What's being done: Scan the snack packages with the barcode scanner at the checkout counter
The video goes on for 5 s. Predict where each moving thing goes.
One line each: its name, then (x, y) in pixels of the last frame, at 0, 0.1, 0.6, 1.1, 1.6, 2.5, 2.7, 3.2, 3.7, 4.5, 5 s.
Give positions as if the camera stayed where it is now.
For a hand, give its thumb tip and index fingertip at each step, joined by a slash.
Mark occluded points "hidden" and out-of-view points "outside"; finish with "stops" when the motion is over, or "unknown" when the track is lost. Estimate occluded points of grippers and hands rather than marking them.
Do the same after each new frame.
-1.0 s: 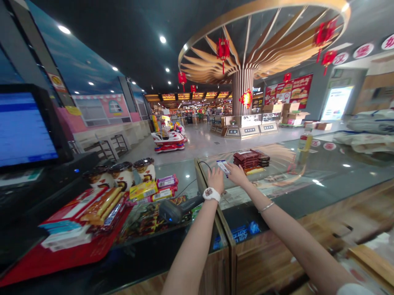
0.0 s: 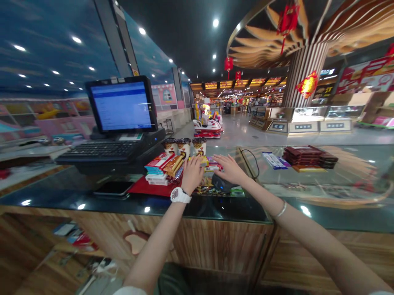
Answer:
yellow snack box: (203, 161) (203, 161) (203, 161) (198, 162) (201, 161) (235, 147) (236, 146) (233, 150) (227, 148) (226, 150) (224, 149)
black handheld barcode scanner: (223, 184) (223, 184) (223, 184) (223, 184) (223, 184) (223, 184) (223, 184) (223, 184) (223, 184) (225, 182) (228, 170)
left hand: (202, 167)/(203, 158) (201, 166)/(203, 156) (197, 172)/(196, 160) (194, 170)/(199, 162) (196, 166)/(201, 159) (229, 154)/(231, 145) (231, 152)/(232, 144) (227, 155)/(231, 148) (222, 153)/(225, 147) (221, 154)/(223, 147) (218, 152)/(221, 146)
right hand: (214, 170)/(210, 158) (212, 167)/(206, 157) (209, 169)/(200, 159) (210, 170)/(201, 162) (210, 169)/(203, 159) (242, 153)/(238, 145) (243, 152)/(239, 145) (240, 155)/(235, 148) (235, 162)/(231, 151) (232, 190)/(224, 179) (236, 178)/(231, 171)

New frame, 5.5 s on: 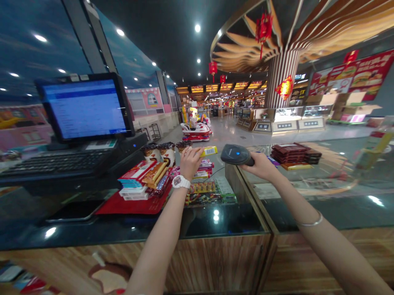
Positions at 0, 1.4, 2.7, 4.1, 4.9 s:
yellow snack box: (207, 152) (206, 152) (212, 154) (245, 162) (332, 166)
black handheld barcode scanner: (238, 156) (238, 156) (214, 190) hidden (206, 182)
left hand: (202, 156)/(205, 149) (202, 156)/(204, 149) (206, 158)/(210, 150) (235, 166)/(242, 162) (313, 175)/(326, 167)
right hand: (240, 165)/(237, 160) (241, 166)/(239, 160) (222, 198)/(212, 186) (248, 173)/(247, 156) (326, 175)/(332, 165)

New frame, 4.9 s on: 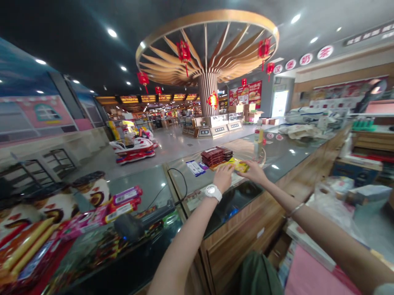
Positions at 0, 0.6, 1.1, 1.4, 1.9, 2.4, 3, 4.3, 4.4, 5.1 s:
left hand: (230, 176)/(235, 167) (232, 170)/(237, 163) (236, 172)/(240, 164) (240, 171)/(242, 164) (233, 168)/(229, 161) (226, 169)/(224, 164) (227, 169)/(228, 161) (151, 199)/(156, 188) (143, 199)/(148, 189) (123, 209)/(130, 199)
right hand: (238, 173)/(240, 164) (239, 166)/(243, 160) (248, 168)/(246, 162) (249, 169)/(246, 161) (247, 169)/(244, 162) (240, 172)/(240, 162) (239, 172)/(240, 161) (168, 206)/(160, 188) (162, 207)/(154, 189) (142, 208)/(139, 195)

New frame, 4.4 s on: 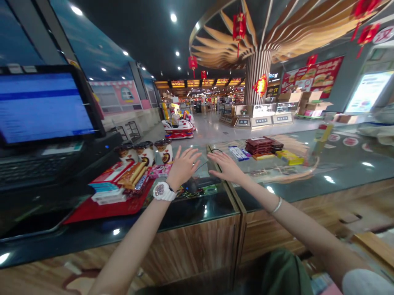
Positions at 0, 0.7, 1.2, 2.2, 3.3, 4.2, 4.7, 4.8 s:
black handheld barcode scanner: (188, 187) (188, 187) (188, 187) (188, 187) (191, 185) (203, 163) (208, 160) (208, 160)
left hand: (199, 161)/(202, 155) (180, 166)/(184, 160) (180, 169)/(185, 164) (185, 163)/(187, 156) (184, 163)/(186, 157) (181, 164)/(182, 158) stops
right hand: (210, 172)/(206, 156) (192, 170)/(190, 160) (194, 170)/(191, 164) (199, 159)/(195, 154) (201, 194)/(194, 182) (208, 171)/(206, 164) (213, 168)/(211, 164) (213, 167)/(211, 164)

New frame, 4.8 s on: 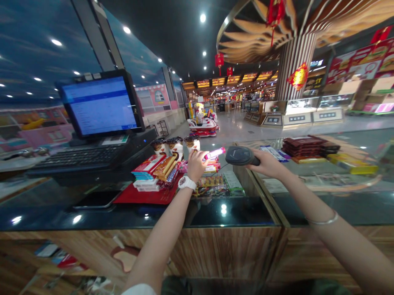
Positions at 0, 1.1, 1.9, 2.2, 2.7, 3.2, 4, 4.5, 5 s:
black handheld barcode scanner: (243, 157) (230, 172) (229, 176) stops
purple candy stick pack: (214, 154) (220, 155) (222, 155) (227, 156) (241, 157) (287, 151) (288, 157) stops
left hand: (208, 159)/(210, 154) (212, 161)/(214, 154) (215, 161)/(217, 154) (218, 161)/(220, 154) (231, 162)/(235, 156) (273, 160)/(276, 153) (278, 165)/(279, 163) stops
right hand: (245, 165)/(242, 161) (239, 182)/(229, 172) (237, 169)/(233, 167) (240, 162)/(234, 152) (248, 161)/(244, 156) (295, 153)/(289, 147) (293, 162)/(288, 157) (297, 163)/(286, 156) (292, 164)/(283, 152)

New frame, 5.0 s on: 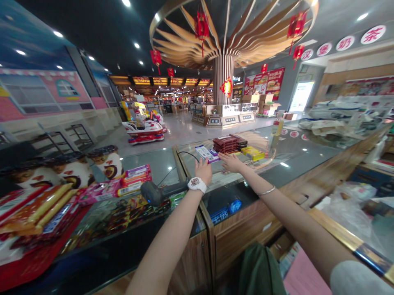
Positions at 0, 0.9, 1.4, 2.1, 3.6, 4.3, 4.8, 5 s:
yellow and red candy stick pack: (131, 188) (131, 188) (131, 188) (131, 188) (132, 183) (164, 160) (160, 164) (157, 164)
left hand: (210, 171)/(212, 166) (209, 171)/(213, 162) (161, 174)/(166, 164) (125, 197)/(130, 186) (117, 191)/(123, 182) (154, 167)/(155, 158) (151, 173)/(153, 163) (149, 174)/(150, 164)
right hand: (223, 165)/(216, 156) (219, 165)/(213, 152) (184, 174)/(178, 159) (137, 189)/(134, 182) (145, 182)/(142, 176) (174, 160)/(170, 154) (171, 166)/(167, 158) (169, 170)/(163, 152)

